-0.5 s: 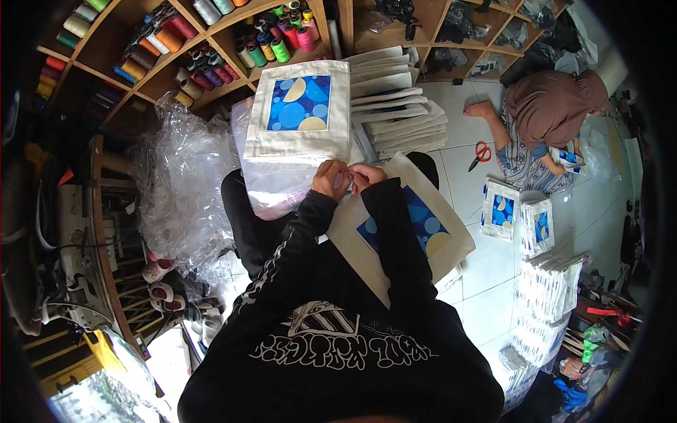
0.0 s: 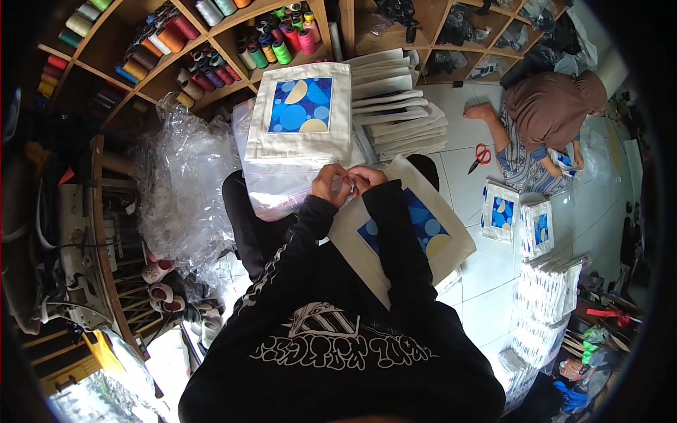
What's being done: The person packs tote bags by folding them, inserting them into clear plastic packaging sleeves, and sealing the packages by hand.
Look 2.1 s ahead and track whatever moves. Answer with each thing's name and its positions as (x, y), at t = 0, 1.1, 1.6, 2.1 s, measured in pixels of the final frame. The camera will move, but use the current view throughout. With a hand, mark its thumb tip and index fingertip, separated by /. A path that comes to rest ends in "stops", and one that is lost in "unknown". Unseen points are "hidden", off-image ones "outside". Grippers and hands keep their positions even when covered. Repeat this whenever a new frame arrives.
thin adhesive backing strip: hidden hidden (334, 175) (152, 260)
left hand: (347, 180)/(344, 173) (344, 177)/(345, 171) (323, 176)/(321, 170) (161, 266)/(155, 268)

